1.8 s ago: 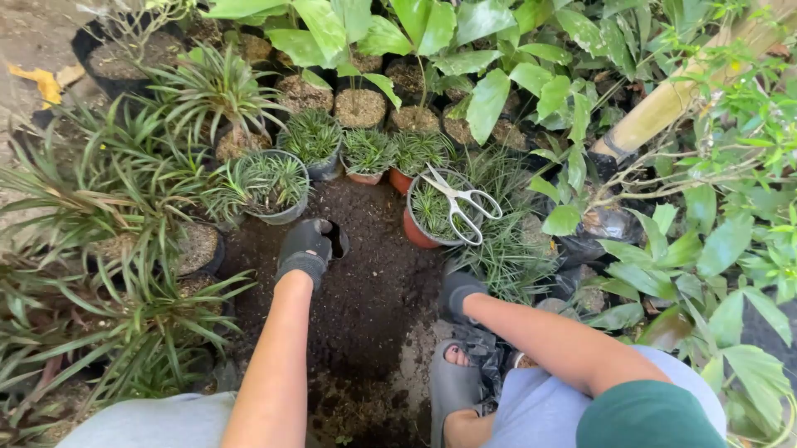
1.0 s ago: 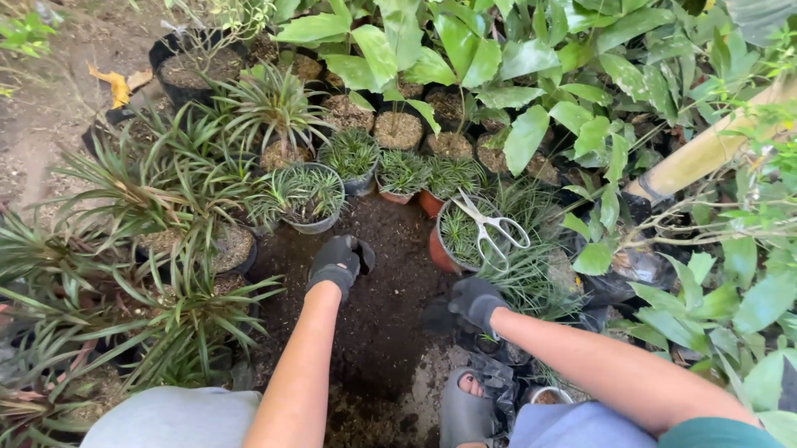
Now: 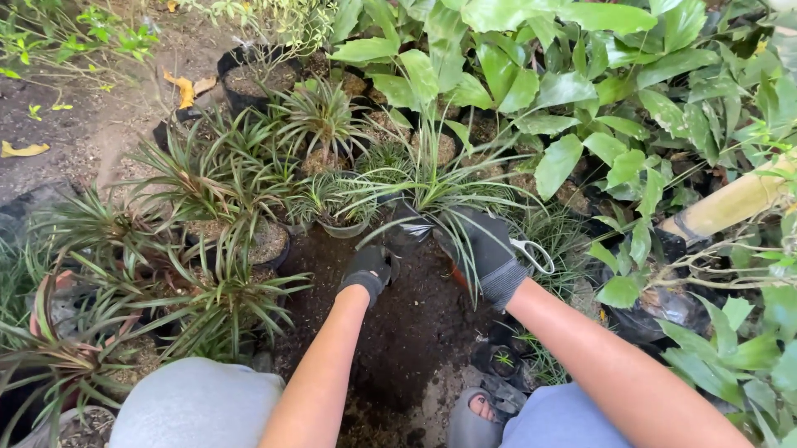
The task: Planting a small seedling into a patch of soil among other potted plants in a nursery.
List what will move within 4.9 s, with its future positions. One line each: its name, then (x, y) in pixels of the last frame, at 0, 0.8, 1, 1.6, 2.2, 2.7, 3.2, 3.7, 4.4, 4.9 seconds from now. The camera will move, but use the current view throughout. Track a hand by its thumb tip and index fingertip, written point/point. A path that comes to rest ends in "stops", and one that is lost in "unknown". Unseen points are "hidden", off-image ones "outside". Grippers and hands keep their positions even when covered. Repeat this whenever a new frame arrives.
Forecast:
long-leaved grass plant in black bag: (415, 217) (421, 228) (456, 243) (543, 329) (545, 339) stops
right hand: (435, 242)/(438, 222) (439, 242)/(442, 229) (483, 259)/(478, 236) (529, 336)/(530, 331) (547, 339)/(541, 327) (410, 291)/(409, 279) (429, 260)/(422, 253) (387, 310)/(382, 283) (394, 258)/(395, 241) (406, 247)/(400, 236)

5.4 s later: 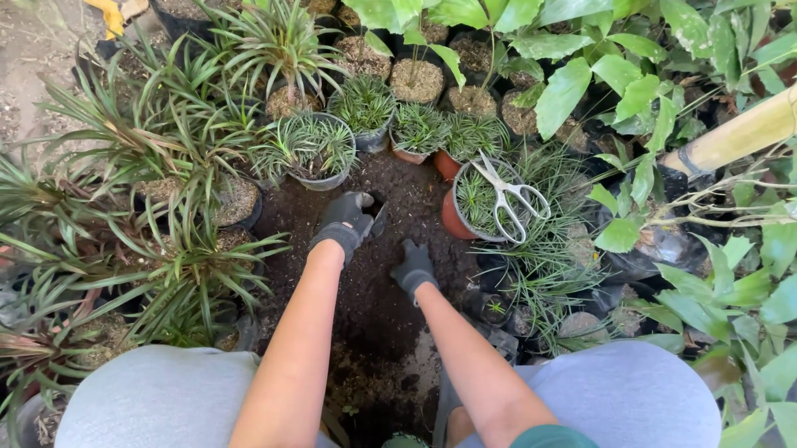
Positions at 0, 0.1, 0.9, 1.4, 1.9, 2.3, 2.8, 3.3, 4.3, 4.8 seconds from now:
left hand: (368, 219)/(370, 203) (367, 220)/(371, 202) (371, 223)/(374, 205) (372, 224)/(374, 206) (373, 218)/(375, 204) (380, 226)/(381, 220) (369, 215)/(377, 202) (345, 203)/(377, 207) (370, 215)/(372, 207) (360, 224)/(364, 214)
right hand: (392, 271)/(402, 249) (395, 258)/(400, 248) (406, 227)/(409, 214) (395, 224)/(398, 217) (392, 275)/(395, 257) (386, 207)/(392, 194) (387, 237)/(382, 217) (397, 226)/(394, 213) (382, 232)/(382, 226) (391, 251)/(389, 236)

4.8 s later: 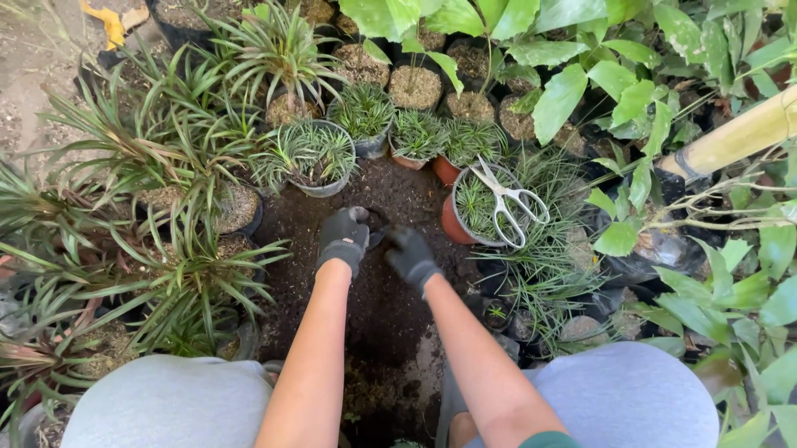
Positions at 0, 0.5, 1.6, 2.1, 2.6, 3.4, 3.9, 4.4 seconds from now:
right hand: (391, 252)/(389, 238) (386, 272)/(394, 251) (371, 219)/(375, 201) (387, 244)/(392, 227) (401, 241)/(400, 229) (373, 238)/(372, 232) (379, 237)/(378, 230) (400, 229)/(407, 215)

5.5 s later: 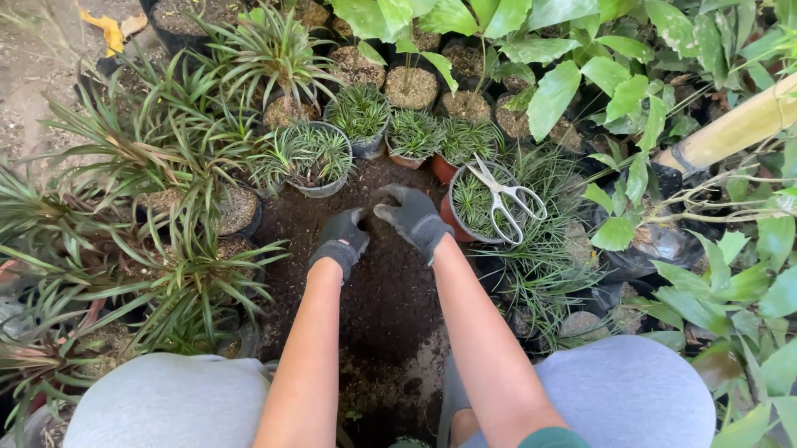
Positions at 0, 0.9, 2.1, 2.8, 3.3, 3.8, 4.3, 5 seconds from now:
small black plastic nursery bag: (367, 229) (367, 237) (360, 245) (360, 242) (365, 241) (370, 237) stops
left hand: (364, 236)/(365, 218) (364, 229)/(337, 209) (359, 235)/(354, 227) (353, 211)/(346, 221) (362, 211)/(355, 220) (365, 222)/(357, 217) (361, 212)/(355, 219) (368, 222)/(364, 216)
right hand: (371, 210)/(376, 195) (366, 262)/(377, 229) (381, 246)/(385, 229) (380, 218)/(375, 213) (385, 221)/(383, 212) (389, 295)/(403, 267) (388, 231)/(391, 219) (401, 240)/(405, 223)

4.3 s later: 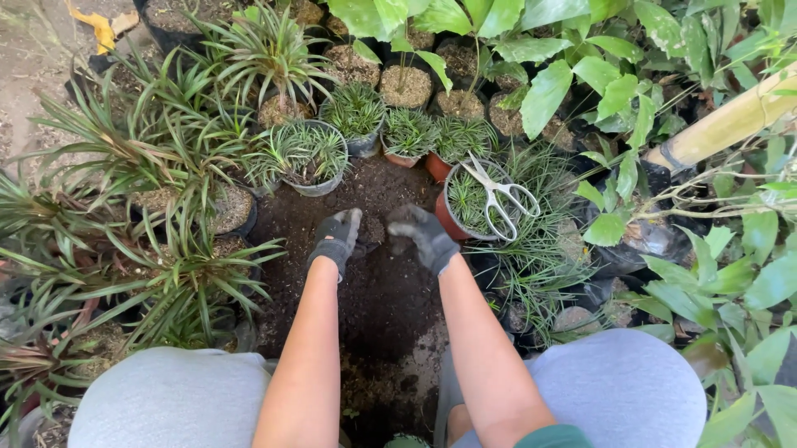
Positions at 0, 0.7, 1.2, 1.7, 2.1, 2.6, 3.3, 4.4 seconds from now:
small black plastic nursery bag: (367, 234) (367, 231) (362, 239) (364, 237) (367, 232) (366, 222) (375, 224) (386, 230)
left hand: (358, 209)/(352, 217) (366, 220)/(361, 213) (358, 216)/(352, 217) (354, 205)/(347, 219) (368, 219)/(352, 212) (359, 231)/(357, 202) (327, 226)/(312, 226) (374, 217)/(367, 220)
right hand: (386, 229)/(389, 217) (398, 238)/(402, 221) (374, 285)/(378, 268) (381, 220)/(383, 201) (394, 225)/(389, 216) (359, 242)/(370, 204) (370, 240)/(381, 208) (361, 252)/(381, 206)

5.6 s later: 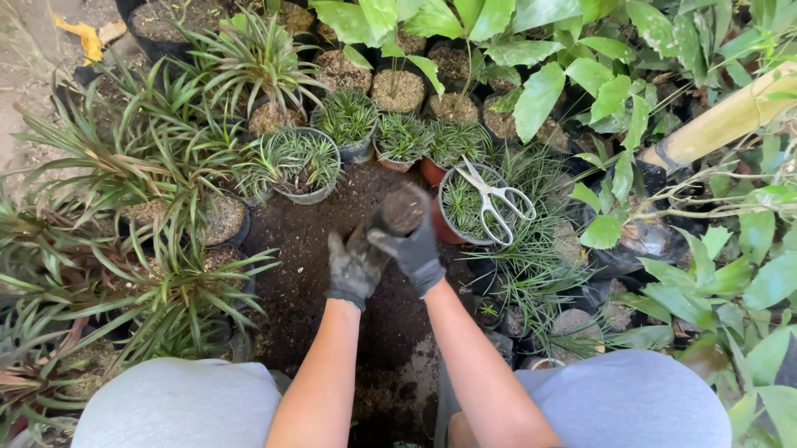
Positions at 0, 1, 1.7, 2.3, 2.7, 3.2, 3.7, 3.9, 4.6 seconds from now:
small black plastic nursery bag: (398, 214) (393, 215) (387, 218) (385, 225) (388, 226) (396, 221) (391, 218) (398, 211) (405, 210)
left hand: (332, 230)/(364, 223) (375, 245)/(365, 215) (331, 240)/(355, 231) (357, 213)/(374, 218) (360, 218)/(365, 221) (358, 229)/(366, 230) (363, 231)/(362, 224) (362, 222)/(355, 204) (270, 254)/(279, 259)
right hand: (370, 234)/(411, 182) (370, 230)/(401, 192) (355, 233)/(388, 188) (357, 242)/(395, 194) (359, 242)/(395, 197) (370, 240)/(403, 201) (370, 242)/(397, 197) (375, 233)/(408, 194) (377, 228)/(410, 194)

